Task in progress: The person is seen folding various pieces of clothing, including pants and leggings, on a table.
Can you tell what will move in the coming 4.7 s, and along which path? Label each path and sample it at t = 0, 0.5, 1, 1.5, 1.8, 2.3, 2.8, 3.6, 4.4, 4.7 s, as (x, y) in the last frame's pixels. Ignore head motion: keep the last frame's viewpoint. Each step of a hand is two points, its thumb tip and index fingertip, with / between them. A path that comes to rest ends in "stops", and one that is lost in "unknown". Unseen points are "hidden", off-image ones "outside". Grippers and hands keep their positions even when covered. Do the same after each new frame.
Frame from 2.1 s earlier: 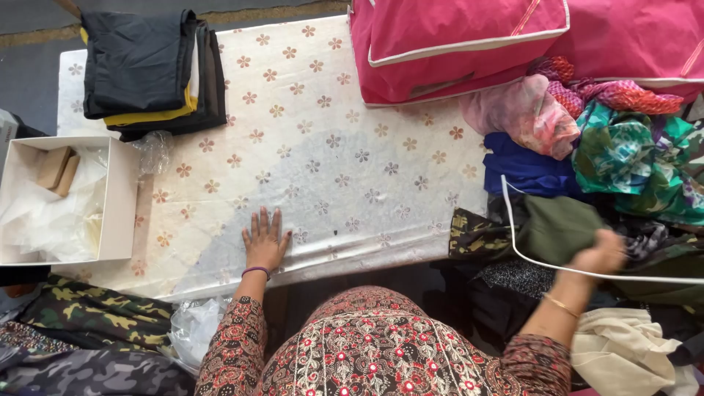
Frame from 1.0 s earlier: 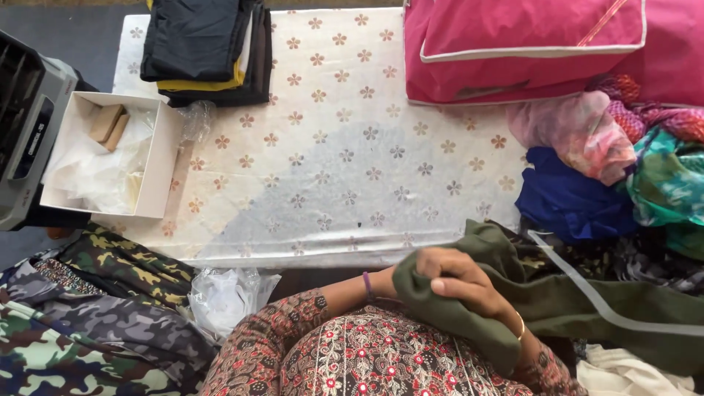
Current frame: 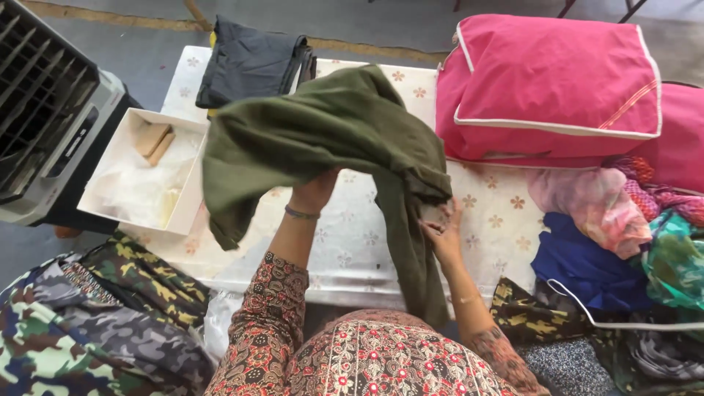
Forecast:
olive green pants: (336, 137) (361, 185) (386, 202) (379, 199) (379, 195) (407, 198) (396, 155) (359, 208) (382, 197) (385, 203)
left hand: (299, 149)/(318, 130) (263, 198)/(266, 196) (293, 226)/(280, 199) (296, 163)/(299, 158) (294, 165)/(292, 159) (348, 181)/(363, 153) (254, 119)/(258, 119) (312, 161)/(316, 142) (354, 221)/(355, 191) (356, 230)/(353, 193)
right hand: (427, 223)/(445, 203) (408, 245)/(420, 218) (511, 231)/(517, 210) (440, 190)/(462, 157) (481, 170)/(475, 146) (498, 184)/(495, 171) (513, 195)/(514, 188) (469, 231)/(491, 210) (504, 219)/(514, 221) (523, 209)/(552, 225)

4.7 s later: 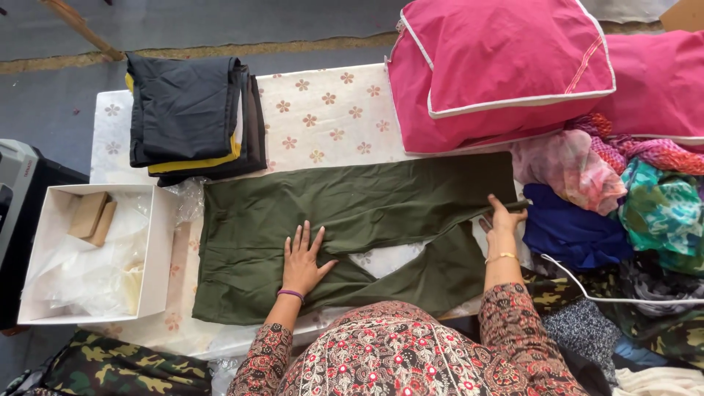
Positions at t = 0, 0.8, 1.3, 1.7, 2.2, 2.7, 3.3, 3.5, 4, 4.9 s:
olive green pants: (357, 223) (366, 231) (357, 236) (371, 235) (371, 244) (372, 235) (382, 224) (371, 211) (356, 211) (357, 237)
left hand: (335, 261)/(322, 226) (352, 281)/(344, 249) (230, 323)/(208, 331) (202, 318)/(203, 313) (180, 321)/(171, 308) (180, 287)/(181, 278) (219, 185)/(221, 181) (221, 177)/(219, 173) (218, 200)/(216, 187) (170, 266)/(174, 252)
right hand: (492, 195)/(520, 203) (484, 222)/(489, 207) (456, 261)/(476, 231) (521, 269)/(528, 246) (484, 245)/(488, 224) (463, 266)/(464, 248) (471, 250)/(471, 247) (495, 180)/(497, 176) (481, 174)/(475, 155) (491, 178)/(483, 169)

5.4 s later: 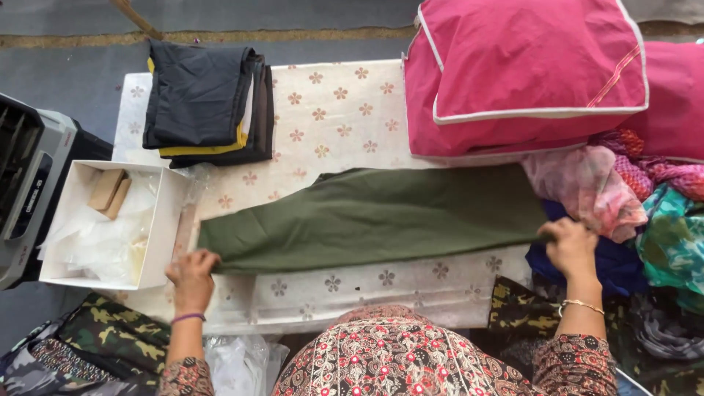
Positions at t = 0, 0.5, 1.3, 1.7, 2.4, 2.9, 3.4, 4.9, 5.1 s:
olive green pants: (380, 218) (369, 237) (365, 238) (368, 237) (374, 231) (371, 222) (363, 227) stops
left hand: (202, 268)/(215, 257) (217, 244)/(212, 251) (307, 205)/(313, 197) (309, 189)/(307, 179) (314, 190)/(311, 184) (353, 245)/(352, 217) (349, 252)/(343, 224) (209, 277)/(194, 283) (207, 278)/(200, 273)
right hand: (550, 245)/(539, 235) (509, 204)/(529, 200) (500, 209)/(515, 204) (503, 203)/(512, 204) (498, 190)/(505, 182) (369, 252)/(364, 228) (458, 185)/(460, 172) (449, 201)/(463, 179) (383, 225)/(386, 193)

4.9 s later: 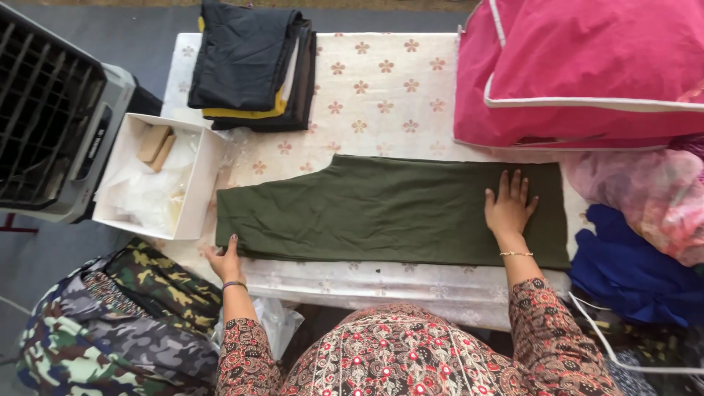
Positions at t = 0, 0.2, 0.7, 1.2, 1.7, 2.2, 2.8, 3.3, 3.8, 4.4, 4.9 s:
olive green pants: (394, 211) (392, 211) (384, 217) (422, 217) (437, 215) (433, 213) (403, 217) (407, 214) (405, 219) (406, 221) (406, 181)
left hand: (233, 235)/(220, 239) (231, 236)/(226, 230) (235, 241)/(224, 234) (338, 234)/(336, 218) (331, 187)/(327, 168) (323, 199)/(311, 193) (373, 211)/(362, 169) (390, 255)/(391, 218) (391, 205)/(383, 174) (365, 218)/(349, 192) (341, 218)/(348, 207)
right hand: (482, 191)/(502, 168) (407, 207)/(414, 174) (307, 228)/(306, 196) (341, 289)/(336, 277) (377, 231)/(378, 204) (377, 230)/(384, 199) (408, 206)/(387, 197) (452, 210)/(463, 186) (410, 203)/(424, 176) (452, 230)/(458, 224) (414, 219)/(401, 173)

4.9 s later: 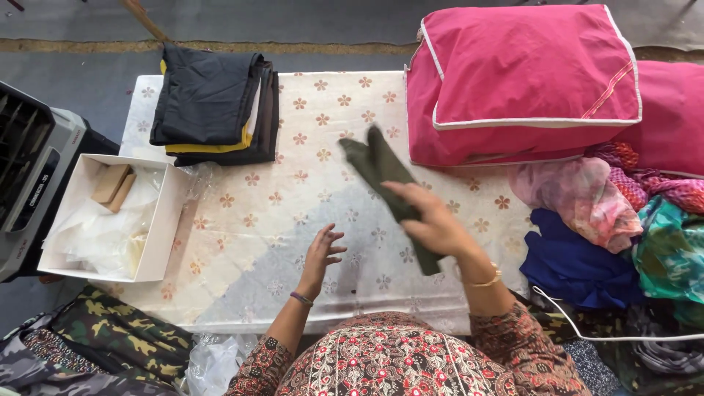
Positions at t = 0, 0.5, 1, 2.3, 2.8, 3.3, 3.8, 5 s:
olive green pants: (391, 192) (379, 226) (379, 233) (187, 67) (189, 84) (213, 91) stops
green camouflage leggings: (561, 323) (561, 323) (561, 323) (561, 323) (561, 323) (561, 323) (543, 311) hidden
left hand: (329, 235)/(332, 225) (340, 252)/(344, 250) (347, 258)/(348, 251) (185, 110)/(182, 105) (180, 131)/(126, 134) (314, 257)/(312, 234) (318, 262)/(316, 239) (345, 250)/(337, 230)
right hand: (404, 224)/(388, 183) (357, 298)/(341, 279) (359, 264)/(348, 239) (429, 252)/(437, 230) (427, 248)/(434, 226) (433, 256)/(438, 248) (567, 331)/(576, 333) unknown

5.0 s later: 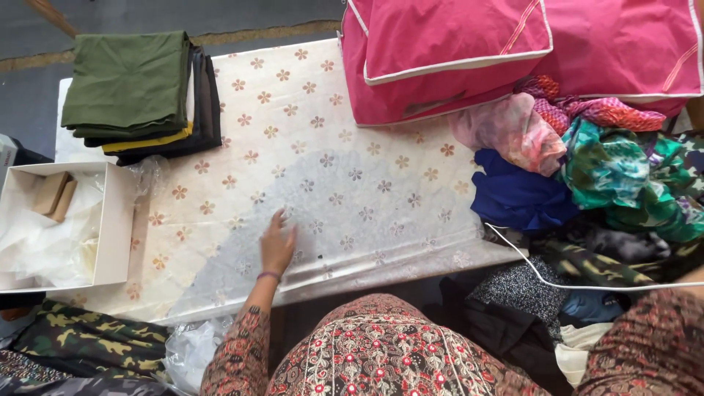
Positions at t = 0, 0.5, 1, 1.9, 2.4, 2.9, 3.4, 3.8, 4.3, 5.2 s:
green camouflage leggings: hidden (500, 184) (451, 100) (246, 228) (300, 203) (356, 215) (327, 218) (329, 213) (332, 216) (286, 225)
left hand: (298, 225)/(288, 207) (434, 103)/(443, 92) outside outside (308, 258)/(316, 229) (304, 222)/(296, 221) (227, 210)/(218, 194) (238, 204)/(220, 207) (253, 193)/(239, 191) (186, 203)/(167, 188)

